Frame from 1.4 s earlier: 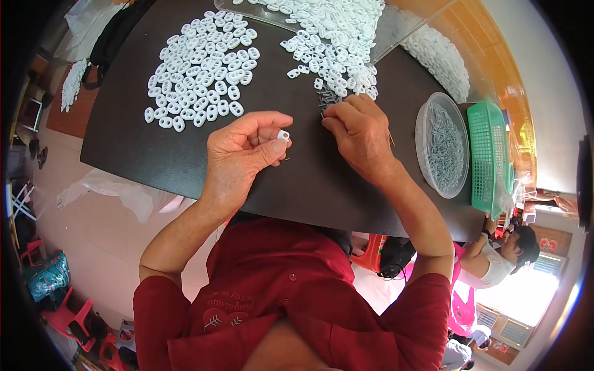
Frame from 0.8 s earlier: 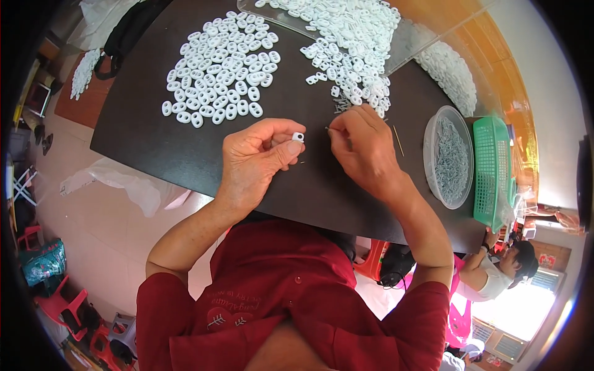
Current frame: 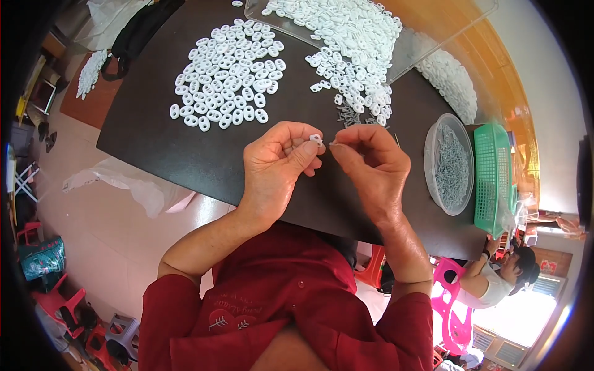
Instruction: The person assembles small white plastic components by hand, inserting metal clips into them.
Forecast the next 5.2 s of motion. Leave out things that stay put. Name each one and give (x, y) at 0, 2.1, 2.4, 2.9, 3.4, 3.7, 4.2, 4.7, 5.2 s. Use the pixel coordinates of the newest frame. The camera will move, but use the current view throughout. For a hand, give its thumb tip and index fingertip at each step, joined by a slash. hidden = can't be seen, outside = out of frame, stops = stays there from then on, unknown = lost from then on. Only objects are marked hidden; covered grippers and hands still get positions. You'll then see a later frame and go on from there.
small white plastic insert: (316, 139) hidden (317, 145) (312, 145) (313, 142) (314, 143) (306, 141) (302, 143) (301, 146)
small metal spring: (331, 144) hidden (321, 145) (321, 144) (322, 141) (323, 140) (315, 137) (311, 141) (309, 143)
white oval two-hole plastic shell: hidden hidden hidden hidden hidden (357, 119) (327, 138) (322, 139) (317, 141)
left hand: (314, 141)/(317, 135) (315, 150)/(318, 141) (313, 150)/(318, 140) (312, 145)/(318, 136) (312, 142)/(318, 135) (314, 143)/(318, 137) (306, 142)/(312, 134) (302, 142)/(308, 138) (301, 148)/(307, 136)
right hand: (336, 150)/(340, 137) (325, 151)/(326, 147) (329, 150)/(327, 145) (367, 107)/(368, 99) (365, 109)/(367, 100) (360, 118)/(356, 112) (335, 136)/(329, 122) (325, 142)/(318, 131) (324, 141)/(316, 132)

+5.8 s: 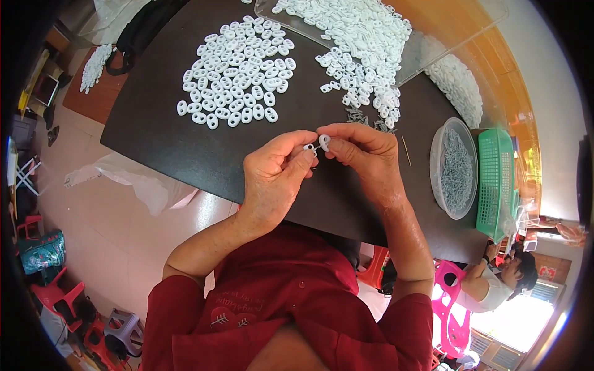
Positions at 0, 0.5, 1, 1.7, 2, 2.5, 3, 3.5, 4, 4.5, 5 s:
small white plastic insert: (310, 149) (309, 150) (313, 149) (315, 147) (317, 147) (319, 147) (327, 154) (338, 170) (360, 192) (372, 210) (374, 252)
white oval two-hole plastic shell: (324, 143) (323, 144) (321, 144) (318, 143) (322, 143) (325, 143) (328, 147) (340, 160) (363, 184) (375, 202) (378, 243)
left hand: (310, 153)/(314, 136) (311, 154)/(311, 135) (315, 151)/(313, 132) (314, 151)/(315, 127) (316, 149)/(318, 124) (318, 149)/(323, 131) (318, 150)/(324, 135) (331, 166)/(337, 145) (351, 192)/(359, 171) (369, 212)/(381, 189) (368, 248)/(383, 228)
right hand: (332, 143)/(323, 128) (328, 146)/(321, 133) (327, 147)/(319, 134) (328, 148)/(322, 136) (329, 149)/(324, 133) (332, 154)/(332, 134) (329, 160)/(333, 138) (334, 174)/(348, 152) (355, 193)/(372, 176) (365, 206)/(384, 193) (370, 246)/(390, 234)

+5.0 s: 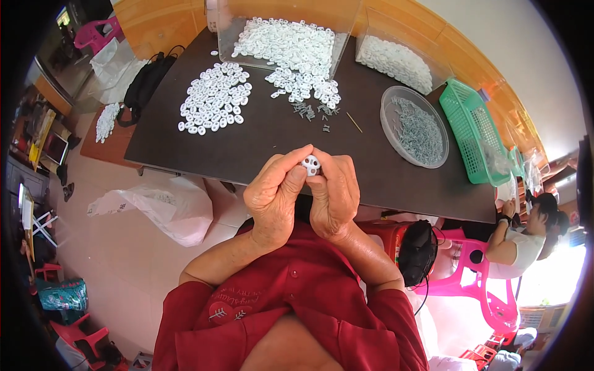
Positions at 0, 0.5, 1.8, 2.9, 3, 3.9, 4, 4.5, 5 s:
white oval two-hole plastic shell: (311, 163) (312, 160) (319, 133) hidden hidden hidden hidden hidden hidden
small white plastic insert: hidden hidden hidden hidden hidden (309, 152) (308, 149) (299, 145) (299, 149)
left hand: (304, 168)/(309, 148) (303, 168)/(306, 147) (311, 146)/(316, 130) (278, 97)/(273, 96) (276, 96)/(272, 95) (306, 154)/(303, 149) (307, 152)/(305, 147) (294, 141)/(297, 143) (295, 146)/(298, 147)
right hand: (308, 170)/(315, 152) (304, 166)/(316, 148) (325, 138)/(327, 131) (362, 115)/(360, 108) (362, 116)/(359, 109) (314, 157)/(312, 156) (315, 155)/(313, 154) (344, 128)/(343, 123) (332, 132)/(332, 126)

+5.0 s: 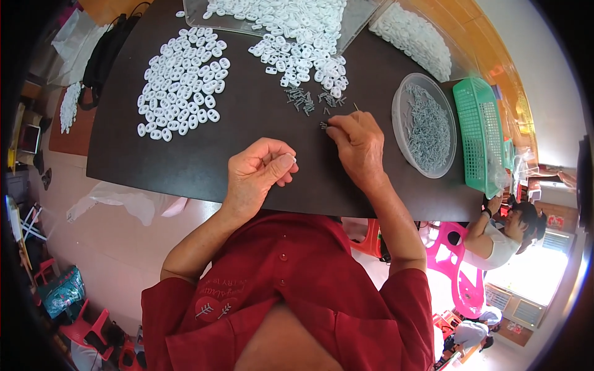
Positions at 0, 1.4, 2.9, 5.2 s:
small white plastic insert: (294, 160) (289, 144) (283, 137) (289, 141)
small metal spring: (325, 125) (302, 142) (290, 135) (298, 138)
left hand: (289, 157)/(292, 154) (288, 143)/(293, 139) (284, 139)/(285, 135) (288, 140)/(293, 137)
right hand: (334, 126)/(334, 120) (309, 141)/(310, 134) (295, 138)/(297, 126) (335, 86)/(333, 77)

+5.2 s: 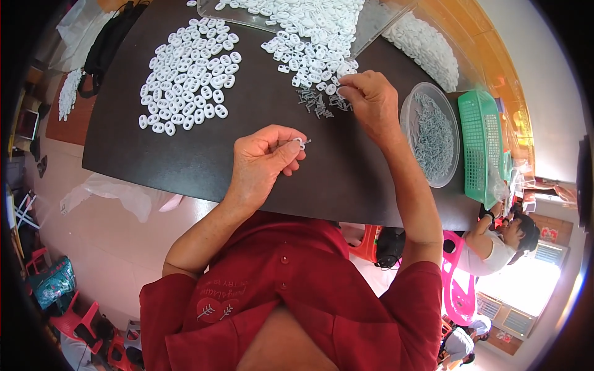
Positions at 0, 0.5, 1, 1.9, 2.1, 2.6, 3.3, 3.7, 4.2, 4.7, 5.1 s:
small white plastic insert: (299, 143) (299, 142) (299, 142) (299, 139) (302, 140) (303, 139) (303, 139) (304, 141) (311, 139) (316, 143) (314, 145)
white oval two-hole plastic shell: hidden hidden (342, 73) (326, 113) (319, 124) (316, 127) (308, 133) (308, 137) (313, 132) (320, 136) (318, 138)
right hand: (346, 90)/(344, 81) (331, 89)/(338, 86) (347, 83)/(347, 76) (331, 109)/(331, 102) (326, 125)/(323, 113) (325, 128)/(322, 116) (318, 135)/(313, 126) (318, 138)/(315, 128) (314, 144)/(320, 128) (320, 143)/(330, 132) (314, 147)/(324, 132)

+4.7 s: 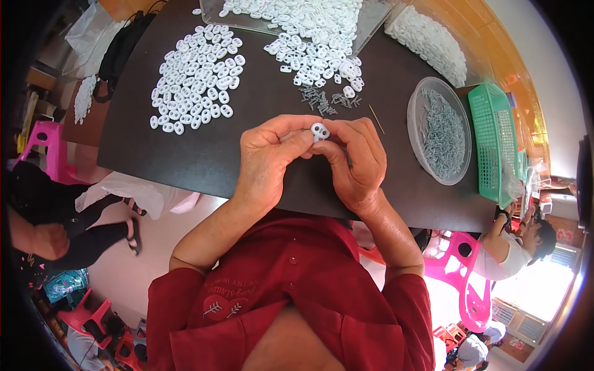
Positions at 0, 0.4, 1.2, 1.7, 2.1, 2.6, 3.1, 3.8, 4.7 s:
small white plastic insert: (316, 137) (314, 139) (312, 147) (308, 152) (306, 154) (304, 149) hidden hidden hidden
white oval two-hole plastic shell: (320, 131) (317, 133) (312, 137) (309, 144) (306, 148) (304, 144) (311, 136) hidden hidden
left hand: (309, 135)/(319, 120) (310, 140)/(314, 118) (300, 144)/(306, 129) (301, 152)/(305, 133) (300, 155)/(302, 135) (298, 146)/(300, 132) (297, 146)/(299, 117) (290, 100)/(295, 94) (295, 104)/(291, 100)
right hand: (322, 138)/(329, 126) (315, 142)/(323, 126) (306, 149)/(319, 129) (303, 154)/(315, 134) (301, 156)/(313, 137) (303, 146)/(311, 136) (322, 138)/(324, 131) (434, 38)/(433, 30) (337, 111)/(333, 103)

